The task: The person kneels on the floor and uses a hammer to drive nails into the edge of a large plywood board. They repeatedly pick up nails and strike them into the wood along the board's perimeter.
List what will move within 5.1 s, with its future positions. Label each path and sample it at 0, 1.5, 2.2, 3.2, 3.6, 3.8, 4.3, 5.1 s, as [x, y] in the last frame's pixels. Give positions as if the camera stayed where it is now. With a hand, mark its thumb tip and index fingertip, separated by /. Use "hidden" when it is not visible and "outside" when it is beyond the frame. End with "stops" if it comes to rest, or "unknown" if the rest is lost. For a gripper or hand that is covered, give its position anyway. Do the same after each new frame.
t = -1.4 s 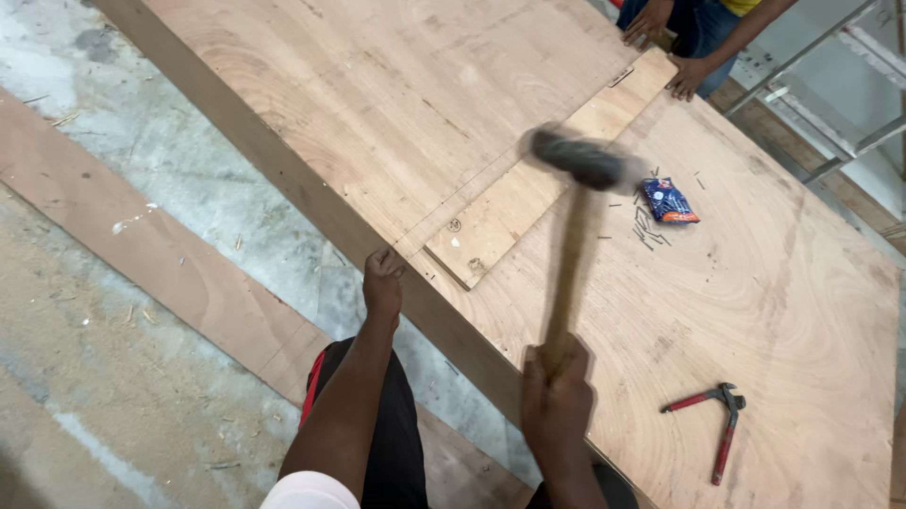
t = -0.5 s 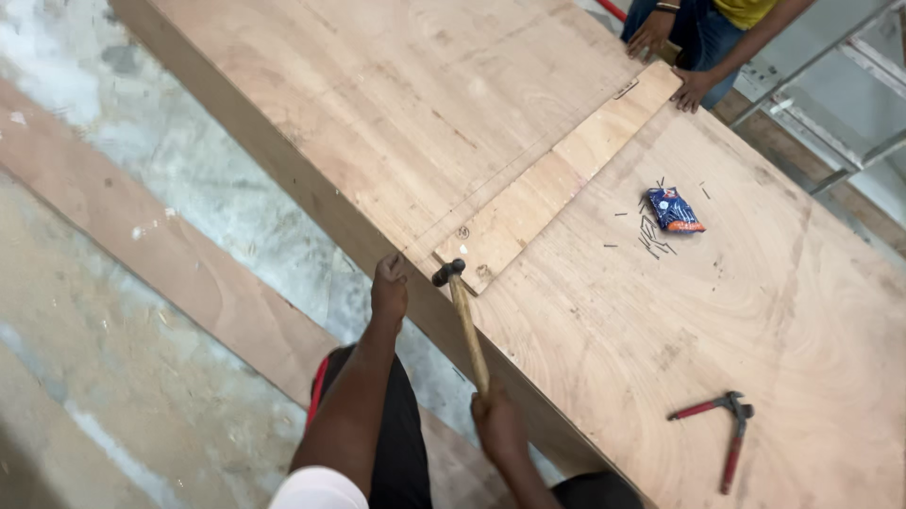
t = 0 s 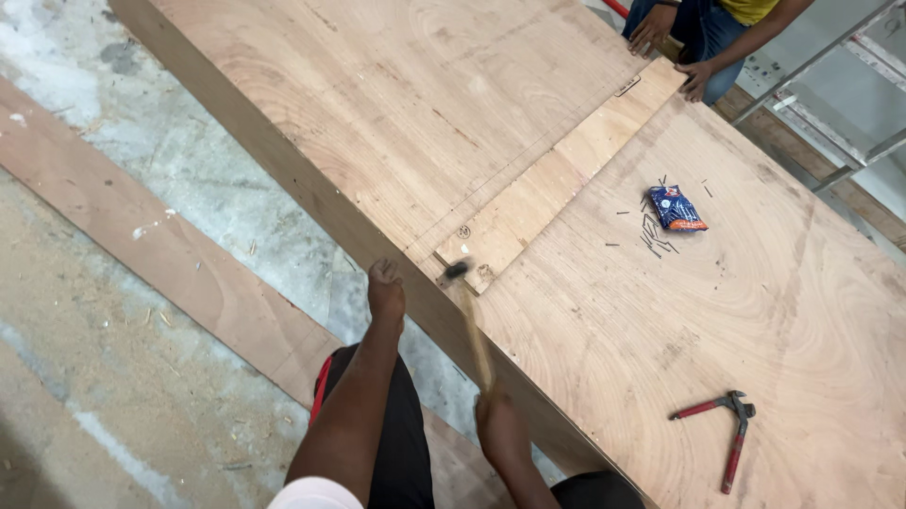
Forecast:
wooden-handled ball-peen hammer: [473, 328] [631, 421] [666, 364] [667, 365] [683, 376] [681, 375] outside outside
small metal nail: [612, 245] [612, 245] [612, 245] [560, 293] hidden hidden hidden hidden
left hand: [397, 283]/[386, 257] [517, 351]/[520, 335] [593, 316]/[596, 287] [548, 303]/[567, 298] [530, 313]/[529, 311] [532, 318]/[528, 314] [526, 310]/[522, 312] [516, 308]/[511, 308]
right hand: [476, 394]/[493, 380] [615, 455]/[614, 457] [641, 389]/[638, 386] [640, 384]/[642, 386] [657, 391]/[651, 395] [653, 388]/[650, 394] outside outside

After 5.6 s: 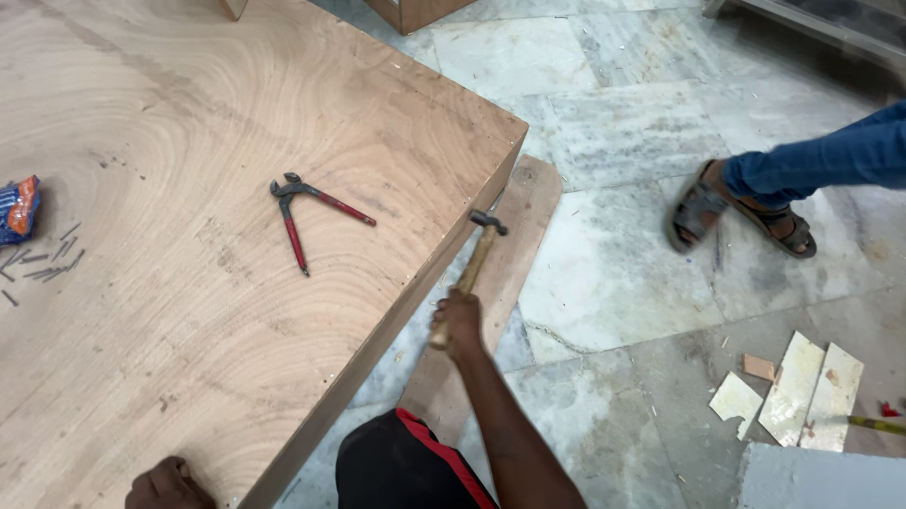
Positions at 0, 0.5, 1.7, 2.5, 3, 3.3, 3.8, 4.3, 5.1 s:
wooden-handled ball-peen hammer: [469, 273] [465, 315] [457, 360] [438, 437] outside outside outside outside outside
left hand: [177, 464]/[176, 469] [178, 470]/[175, 463] [178, 478]/[177, 471] [132, 504]/[135, 499] outside outside outside outside outside
right hand: [469, 289]/[464, 297] [448, 326]/[443, 332] [436, 358]/[431, 357] [431, 474]/[438, 475] outside outside outside outside outside

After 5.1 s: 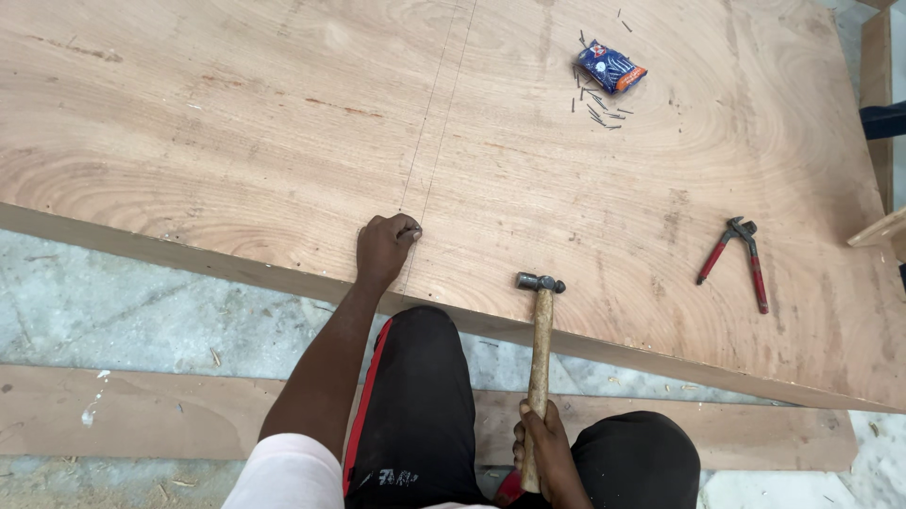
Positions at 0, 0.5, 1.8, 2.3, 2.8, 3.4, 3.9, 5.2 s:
wooden-handled ball-peen hammer: [539, 363] [539, 363] [538, 360] [537, 359] [524, 346] [464, 310] [466, 297] [464, 298]
small metal nail: [411, 232] [411, 234] [405, 252] [404, 252] [409, 256] [407, 259] [406, 257] [414, 257]
left hand: [420, 232]/[415, 231] [418, 233]/[415, 234] [414, 252]/[413, 251] [414, 252]/[411, 250] [416, 259]/[412, 255] [415, 262]/[406, 259] [414, 261]/[407, 260] [366, 294]/[344, 224]
right hand: [522, 405]/[522, 409] [521, 405]/[520, 409] [520, 404]/[521, 407] [520, 404]/[520, 407] [513, 406]/[515, 391] [482, 378]/[497, 354] [483, 371]/[498, 342] [480, 367]/[493, 351]

